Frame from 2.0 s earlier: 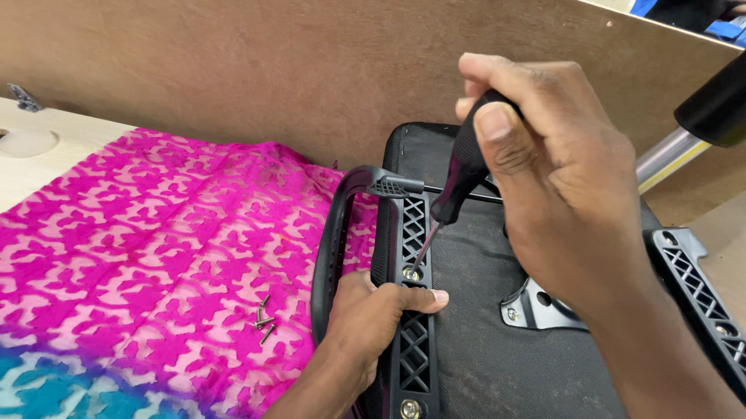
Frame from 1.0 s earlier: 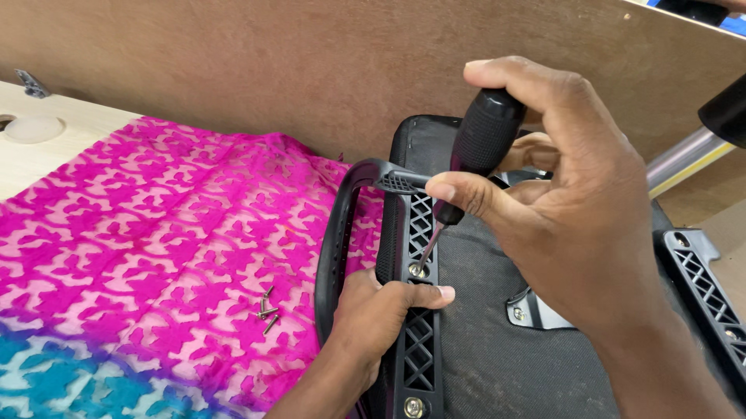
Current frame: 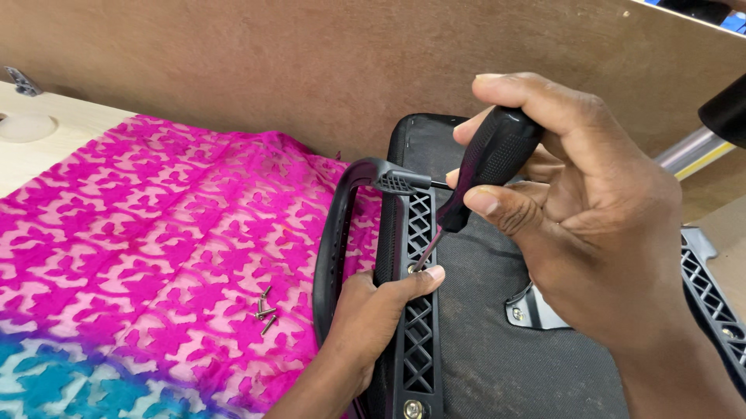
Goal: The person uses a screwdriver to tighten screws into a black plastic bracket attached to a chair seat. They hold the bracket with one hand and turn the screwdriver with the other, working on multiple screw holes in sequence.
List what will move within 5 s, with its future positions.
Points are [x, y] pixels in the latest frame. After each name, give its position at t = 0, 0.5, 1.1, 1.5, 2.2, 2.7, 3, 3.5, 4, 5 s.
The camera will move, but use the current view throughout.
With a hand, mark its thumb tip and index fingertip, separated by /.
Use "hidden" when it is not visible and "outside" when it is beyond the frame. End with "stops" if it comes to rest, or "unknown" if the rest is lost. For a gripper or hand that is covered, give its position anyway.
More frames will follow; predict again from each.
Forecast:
black-handled screwdriver: [471, 186] [460, 187] [477, 165] [489, 175] [543, 206] [554, 231] [558, 238] [569, 240] [574, 269] [548, 267]
silver screw: [266, 312] [266, 312] [266, 312] [266, 312] [265, 312] [265, 316] [277, 307] [316, 284] [338, 246] [403, 136]
left hand: [436, 278]/[425, 295] [434, 291]/[421, 295] [436, 291]/[422, 295] [438, 288]/[424, 295] [275, 316]/[254, 303] [272, 318]/[263, 318] [279, 310]/[270, 314] [319, 292]/[314, 296] [342, 261]/[343, 248] [415, 143]/[412, 131]
right hand: [467, 189]/[493, 87] [436, 190]/[477, 83] [485, 124]/[500, 50] [471, 151]/[525, 92] [536, 189]/[626, 131] [558, 216]/[645, 174] [563, 222]/[669, 174] [571, 223]/[685, 177] [594, 253]/[693, 238] [573, 245]/[625, 231]

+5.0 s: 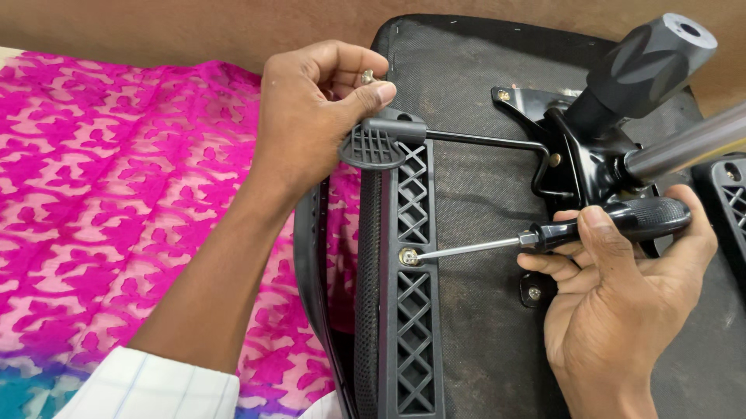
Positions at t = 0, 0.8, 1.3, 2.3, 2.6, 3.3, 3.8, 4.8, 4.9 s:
black-handled screwdriver: [562, 234] [546, 154] [505, 149] [515, 152] [511, 152] [509, 153] [504, 153] [508, 160] [513, 160]
silver screw: [368, 78] [332, 147] hidden hidden hidden [357, 99] [412, 131] hidden hidden
left hand: [389, 83]/[383, 65] [308, 110]/[329, 144] [325, 77]/[358, 112] [343, 79]/[363, 116] [291, 145]/[320, 160] [375, 99]/[381, 94] [405, 129]/[417, 111] [408, 124]/[385, 111] [398, 104]/[369, 105]
right hand: [598, 211]/[663, 185] [551, 111]/[559, 139] [498, 107]/[504, 127] [495, 115]/[524, 143] [492, 112]/[516, 143] [493, 117]/[510, 145] [493, 121]/[506, 147] [496, 121]/[504, 146] [510, 114]/[504, 141]

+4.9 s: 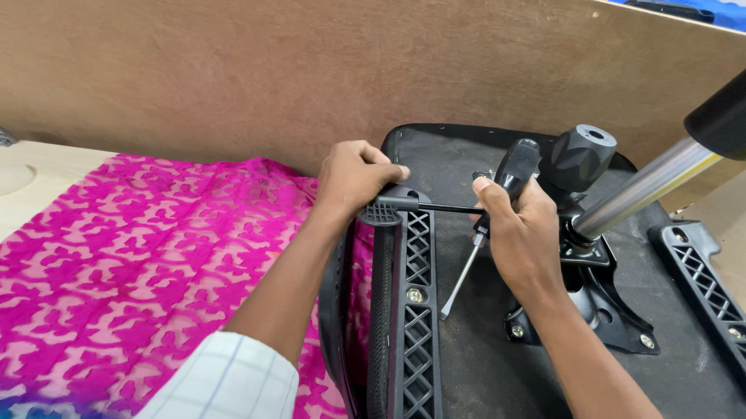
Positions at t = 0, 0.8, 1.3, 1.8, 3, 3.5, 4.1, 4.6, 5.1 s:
black-handled screwdriver: [491, 214] [505, 195] [526, 214] [517, 224] [482, 222] [479, 222] [474, 216] [468, 215] [474, 215]
left hand: [403, 175]/[381, 176] [359, 208]/[396, 230] [426, 251]/[421, 258] [426, 255]/[417, 259] stops
right hand: [484, 181]/[483, 200] [499, 185]/[546, 157] [513, 220]/[626, 156] [505, 231]/[606, 175] [458, 191]/[518, 132] [466, 176]/[510, 120] [504, 150]/[511, 117] [492, 161]/[492, 112] [499, 174]/[518, 124]

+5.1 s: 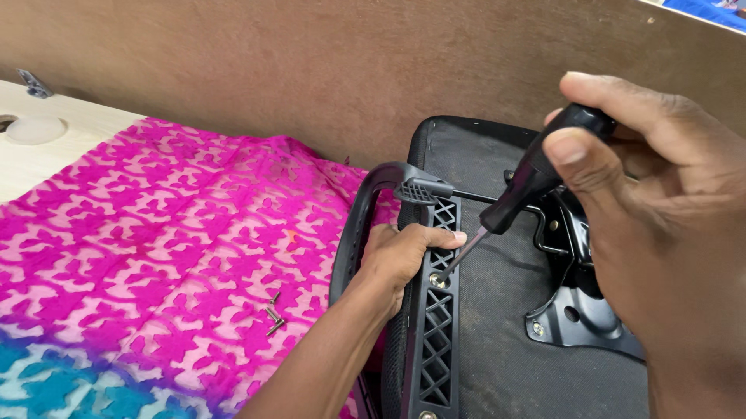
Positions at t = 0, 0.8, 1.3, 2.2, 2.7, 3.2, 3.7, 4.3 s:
black-handled screwdriver: [521, 190] [546, 180] [536, 125] [524, 118] [516, 102] [511, 101] stops
left hand: [456, 242]/[445, 250] [456, 239]/[444, 249] [457, 199]/[455, 209] [459, 204]/[451, 205] stops
right hand: [554, 147]/[575, 101] [554, 162]/[634, 90] [525, 126]/[611, 70] [498, 116]/[578, 62] [519, 75]/[568, 10] [524, 82]/[554, 19] [516, 90]/[549, 23] [525, 61]/[553, 10]

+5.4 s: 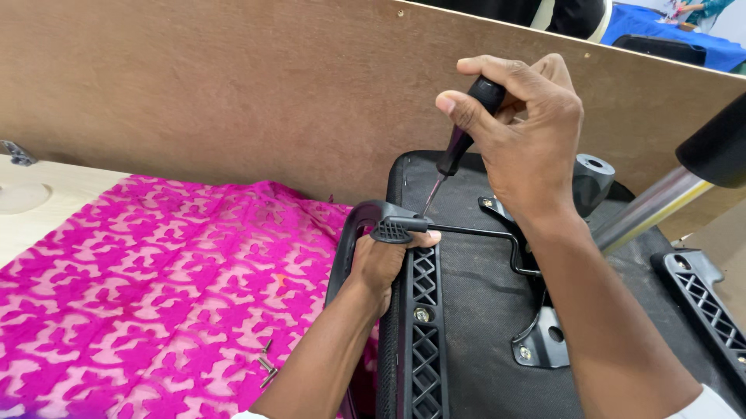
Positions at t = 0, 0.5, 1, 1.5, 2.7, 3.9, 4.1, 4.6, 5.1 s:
right hand: [445, 99]/[466, 60] [452, 100]/[470, 65] [448, 100]/[471, 65] [466, 85]/[478, 71] [458, 95]/[453, 50] [448, 102]/[454, 71] [431, 92]/[450, 62] [433, 98]/[462, 62] [433, 95]/[458, 68]

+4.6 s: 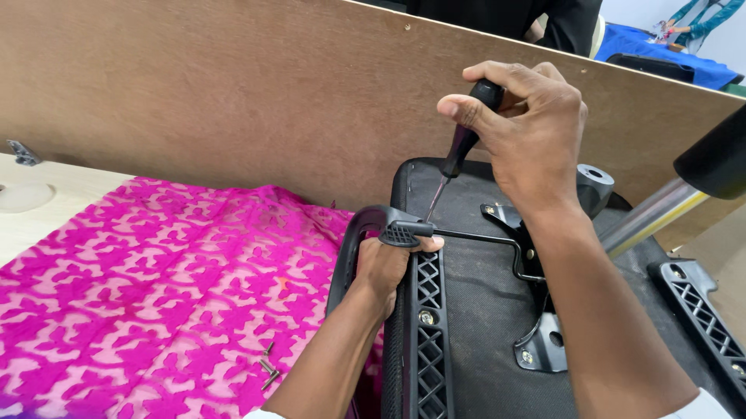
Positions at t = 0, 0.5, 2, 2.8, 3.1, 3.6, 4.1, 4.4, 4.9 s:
right hand: [439, 104]/[467, 70] [439, 101]/[463, 76] [462, 111]/[468, 69] [439, 131]/[463, 66] [463, 133]/[471, 73] [438, 119]/[478, 70] [431, 108]/[460, 69] [457, 105]/[462, 63] [465, 87]/[471, 95]

